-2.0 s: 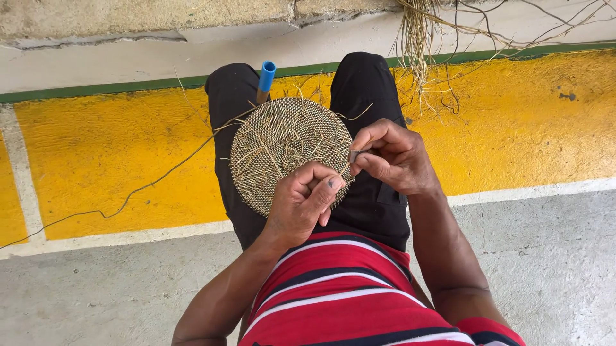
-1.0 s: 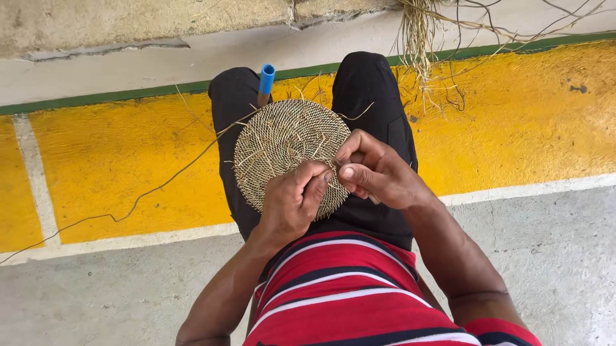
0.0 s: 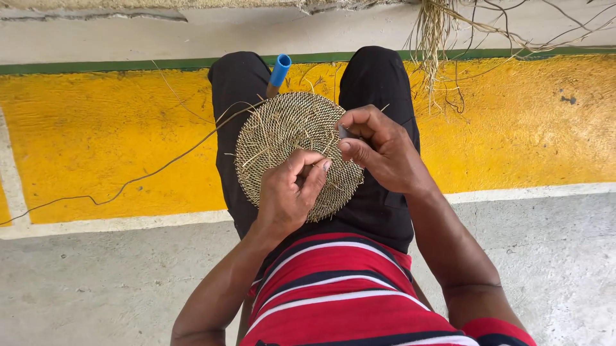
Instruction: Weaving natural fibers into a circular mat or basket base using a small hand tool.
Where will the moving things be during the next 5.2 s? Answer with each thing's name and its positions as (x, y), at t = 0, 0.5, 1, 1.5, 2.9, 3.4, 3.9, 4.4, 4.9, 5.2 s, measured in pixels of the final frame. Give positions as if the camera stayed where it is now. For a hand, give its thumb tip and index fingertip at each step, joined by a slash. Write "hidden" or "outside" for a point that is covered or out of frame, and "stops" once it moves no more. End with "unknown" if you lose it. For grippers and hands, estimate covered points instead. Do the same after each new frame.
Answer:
round woven fiber mat: (299, 157) (300, 155) (280, 146) (275, 151) (306, 148) (304, 147) (307, 127) (311, 150) (306, 147) (302, 144)
blue-handled awl: (278, 75) (281, 78) (263, 72) (258, 70) (294, 120) (359, 182) (359, 176) (354, 206) stops
small gray blade: (344, 133) (379, 30) hidden hidden hidden hidden hidden hidden hidden hidden
long pale weaving fiber strand: (365, 115) (365, 115) (365, 115) (365, 115) (389, 138) (379, 90) (372, 95) (402, 147) (406, 102) (509, 135)
left hand: (327, 165)/(326, 165) (322, 166)/(321, 163) (294, 174)/(294, 159) (305, 169)/(297, 141) (271, 115)/(273, 103) (332, 144)/(341, 125) (325, 122)/(327, 100) (336, 128)/(339, 108) (326, 122)/(322, 103) (324, 111)/(318, 99)
right hand: (344, 144)/(343, 125) (372, 43)/(376, 28) unknown

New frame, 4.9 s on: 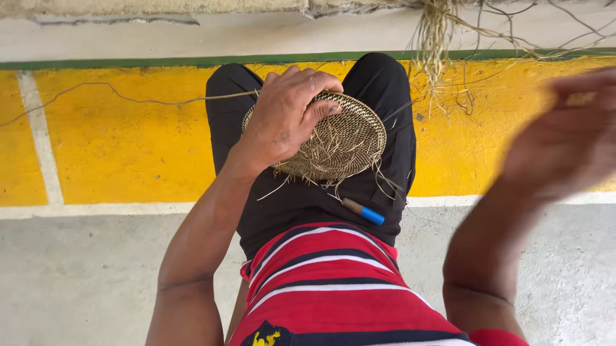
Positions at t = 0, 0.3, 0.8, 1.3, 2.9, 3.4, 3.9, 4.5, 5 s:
round woven fiber mat: (318, 136) (314, 133) (317, 136) (319, 135) (316, 126) (316, 125) (317, 125) (315, 126) (314, 109)
long pale weaving fiber strand: (424, 96) (533, 133) (432, 93) (439, 122) hidden (376, 87) (375, 88) (356, 73) (277, 98)
left hand: (338, 111)/(336, 91) (336, 100)/(332, 88) (338, 127)/(334, 99) (339, 129)/(332, 100) (337, 129)/(342, 119) (335, 126)/(343, 115) (336, 124)/(342, 112) (340, 121)/(338, 106) (349, 103)/(348, 80)
right hand: (599, 106)/(582, 83) (567, 85)/(562, 61) (351, 119)/(360, 116) (351, 126)/(361, 124) unknown

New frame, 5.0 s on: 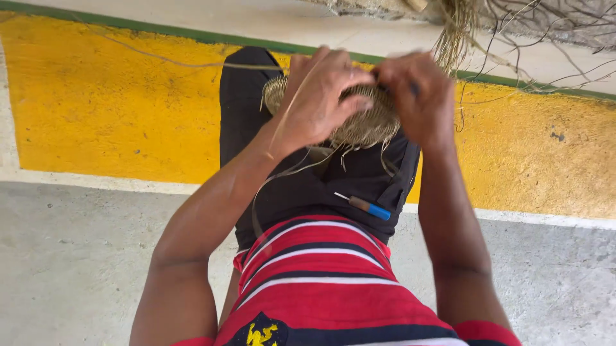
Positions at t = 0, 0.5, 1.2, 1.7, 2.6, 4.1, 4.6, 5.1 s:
round woven fiber mat: (335, 109) (331, 98) (336, 109) (331, 113) (332, 136) (348, 130) (343, 119) (338, 116)
long pale weaving fiber strand: (298, 91) (329, 77) (382, 51) (393, 70) (374, 215) (355, 105) (384, 113) (418, 123)
left hand: (371, 107)/(373, 85) (376, 83)/(374, 62) (370, 81)/(363, 77) (365, 114)/(370, 88) (345, 168)/(347, 147) (356, 143)/(374, 123) (355, 123)/(370, 105) (356, 110)/(358, 88)

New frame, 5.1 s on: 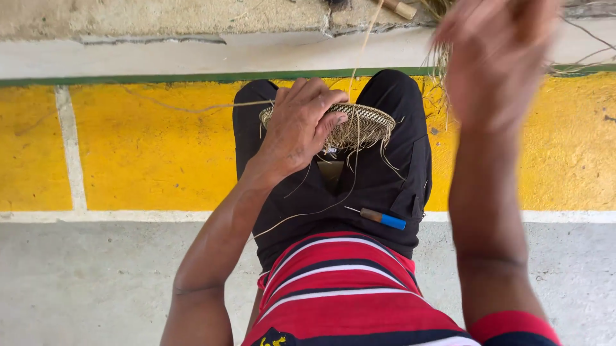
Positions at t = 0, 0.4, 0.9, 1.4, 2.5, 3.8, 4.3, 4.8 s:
round woven fiber mat: (330, 127) (327, 128) (324, 131) (325, 143) (339, 144) (334, 140) (329, 141) (328, 141)
long pale weaving fiber strand: (406, 120) (440, 124) (479, 137) (390, 197) (329, 94) (355, 80) (360, 85) (378, 67)
left hand: (345, 119)/(344, 99) (341, 125)/(344, 97) (342, 132)/(350, 102) (340, 156)/(341, 136) (341, 154)/(345, 141) (339, 146)/(340, 125) (338, 142)/(341, 120) (338, 144)/(345, 119)

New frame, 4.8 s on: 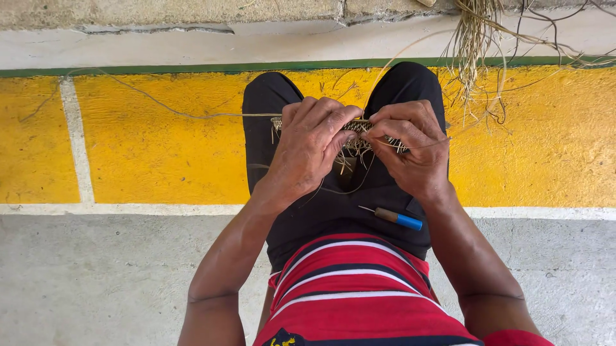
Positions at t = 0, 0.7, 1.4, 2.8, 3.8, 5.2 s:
round woven fiber mat: (342, 135) (345, 138) (346, 141) (361, 138) (352, 153) (343, 149)
long pale weaving fiber strand: (399, 53) (405, 220) (401, 233) (337, 89) (371, 126) (371, 126)
left hand: (352, 137)/(360, 111) (352, 157)/(366, 129) (350, 164)/(365, 137) (355, 159)/(363, 134) (353, 171)/(335, 142) (348, 171)/(331, 168)
right hand: (364, 140)/(372, 133) (376, 135)/(374, 125) (366, 114)/(360, 112) outside/(341, 13) (377, 169)/(385, 153) (368, 172)/(382, 159)

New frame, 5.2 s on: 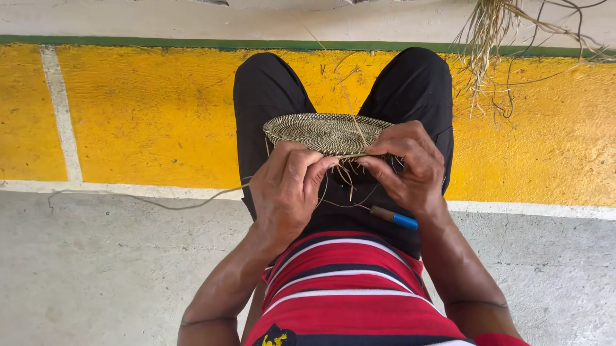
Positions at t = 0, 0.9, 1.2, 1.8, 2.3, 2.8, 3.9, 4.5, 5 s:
round woven fiber mat: (332, 136) (336, 127) (338, 120) (335, 112) (335, 101) (329, 102) (331, 117) (339, 117) (352, 116)
long pale weaving fiber strand: (354, 117) (354, 117) (335, 68) (376, 83) (394, 41) (384, 47) (406, 189) (395, 183) (354, 63)
left hand: (337, 160)/(318, 158) (349, 119)/(344, 107) (347, 101)/(348, 95) (357, 83)/(349, 83) (347, 80)/(375, 63) (339, 84)/(370, 63) (325, 101)/(337, 83) (347, 105)/(348, 95) (346, 105)/(350, 95)
right hand: (358, 161)/(373, 147) (388, 123)/(388, 115) (389, 96)/(381, 98) (408, 20)/(408, 30) outside (389, 100)/(400, 101) (378, 97)/(359, 86) (370, 57)/(362, 57) outside

